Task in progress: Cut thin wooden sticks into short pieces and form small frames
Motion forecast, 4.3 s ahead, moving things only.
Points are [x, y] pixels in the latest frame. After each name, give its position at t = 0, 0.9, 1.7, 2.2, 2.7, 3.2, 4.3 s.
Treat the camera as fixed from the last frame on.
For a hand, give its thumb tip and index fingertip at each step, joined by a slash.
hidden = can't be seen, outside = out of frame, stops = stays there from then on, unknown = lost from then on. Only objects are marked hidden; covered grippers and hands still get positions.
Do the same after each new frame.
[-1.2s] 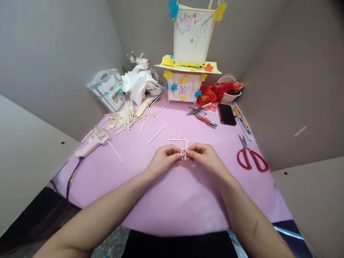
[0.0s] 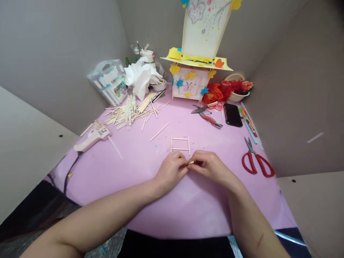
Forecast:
bunch of short wooden sticks: [191, 163] [191, 161] [191, 163] [193, 159] [201, 150] [198, 151] [191, 156]
left hand: [188, 167]/[189, 168] [195, 167]/[194, 171] [191, 167]/[193, 166] [190, 164]/[193, 164] [181, 148]/[180, 150] [191, 152]/[190, 154] [189, 161]/[192, 161]
right hand: [191, 165]/[191, 169] [190, 156]/[193, 161] [190, 165]/[190, 167] [192, 161]/[191, 161] [205, 144]/[205, 147] [201, 150]/[201, 151] [190, 159]/[190, 160]

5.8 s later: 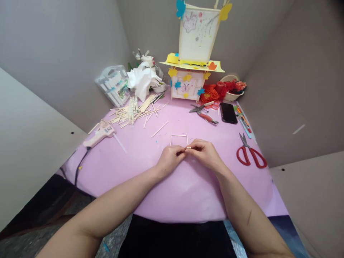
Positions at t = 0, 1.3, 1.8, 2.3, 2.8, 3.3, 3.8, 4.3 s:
bunch of short wooden sticks: [188, 148] [202, 143] [197, 143] [191, 139] stops
left hand: [186, 153]/[189, 155] [178, 139]/[180, 138] [166, 138]/[169, 133] [169, 143]/[171, 134] stops
right hand: [187, 150]/[186, 150] [202, 139]/[201, 141] [200, 138]/[200, 140] [195, 134]/[196, 135] stops

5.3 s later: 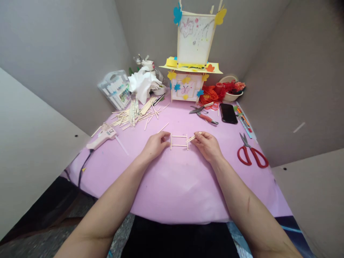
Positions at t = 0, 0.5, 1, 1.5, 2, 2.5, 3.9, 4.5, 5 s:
bunch of short wooden sticks: [192, 138] [190, 149] [187, 151] [187, 150] [189, 151] [193, 167] [184, 150] [185, 149] [164, 134]
left hand: [169, 143]/[171, 135] [183, 145]/[184, 141] [185, 156]/[188, 142] [186, 156]/[188, 144] [188, 156]/[190, 143] [192, 165]/[200, 172] [184, 153]/[186, 144] [186, 154]/[190, 152] [167, 131]/[167, 131]
right hand: [196, 134]/[198, 135] [192, 145]/[192, 146] [186, 153]/[184, 153] [188, 151]/[187, 152] [190, 150]/[190, 152] [195, 161]/[196, 160] [184, 151]/[184, 153] [186, 149]/[186, 150] [200, 116]/[205, 116]

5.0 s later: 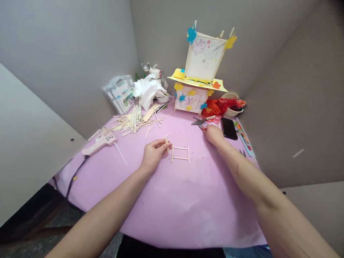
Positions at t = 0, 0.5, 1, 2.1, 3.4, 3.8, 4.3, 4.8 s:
red-handled pruning shears: [204, 124] [213, 139] [171, 176] [198, 169] [196, 178] [197, 179] [192, 176] [189, 176]
bunch of short wooden sticks: [168, 147] [165, 144] [170, 147] [174, 161] [174, 168] [176, 172] [171, 174] [168, 176]
left hand: [172, 144]/[171, 143] [169, 141]/[168, 140] [177, 150]/[175, 150] [174, 165]/[177, 165] [177, 173]/[181, 173] [176, 176]/[180, 177] [175, 177]/[176, 177] [172, 178]/[174, 178]
right hand: [203, 129]/[207, 129] [214, 151]/[222, 155] [175, 190]/[172, 165] [209, 177]/[197, 161] [210, 182]/[196, 167] [212, 183]/[195, 169] [207, 193]/[191, 181] [208, 194]/[190, 185]

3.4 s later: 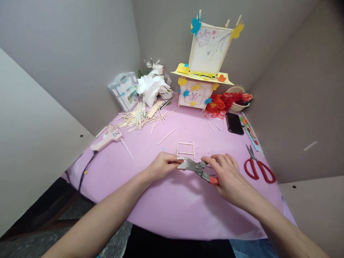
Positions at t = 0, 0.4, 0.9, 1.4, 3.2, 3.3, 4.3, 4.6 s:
red-handled pruning shears: [203, 171] [204, 172] [200, 168] [197, 168] outside outside [211, 160] [217, 152]
bunch of short wooden sticks: [180, 161] [182, 165] [177, 167] [175, 170] outside outside [187, 178] [192, 170]
left hand: [183, 166]/[188, 167] [182, 169]/[186, 170] [182, 170]/[182, 170] [179, 171]/[180, 171] outside outside [192, 180]/[192, 176] [196, 169]/[196, 167]
right hand: [217, 175]/[202, 161] [218, 177]/[201, 163] [214, 185]/[197, 174] [215, 186]/[196, 177] outside outside [194, 174]/[195, 162] [206, 164]/[204, 152]

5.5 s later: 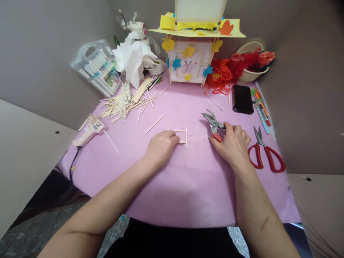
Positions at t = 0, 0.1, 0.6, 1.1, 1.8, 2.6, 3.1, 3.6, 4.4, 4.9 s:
red-handled pruning shears: [217, 128] [217, 127] [217, 128] [220, 129] [222, 136] stops
bunch of short wooden sticks: [181, 142] [182, 142] [183, 129] [182, 125] [181, 150] [181, 151] [182, 153] [184, 161] [181, 163] [182, 160]
left hand: [177, 141]/[178, 143] [178, 142]/[177, 144] [179, 130]/[179, 131] [181, 130]/[183, 129] [180, 154]/[185, 151] [181, 155]/[185, 155] [182, 155]/[183, 156] [191, 164]/[192, 164] [188, 163]/[189, 163] [184, 160]/[181, 147]
right hand: [213, 136]/[224, 123] [212, 136]/[225, 123] [212, 136]/[225, 124] [211, 135]/[227, 124] [180, 154]/[178, 153] [178, 155]/[179, 155] [178, 156]/[179, 156] [182, 156]/[184, 158] [179, 154]/[181, 154] [180, 155]/[181, 155]

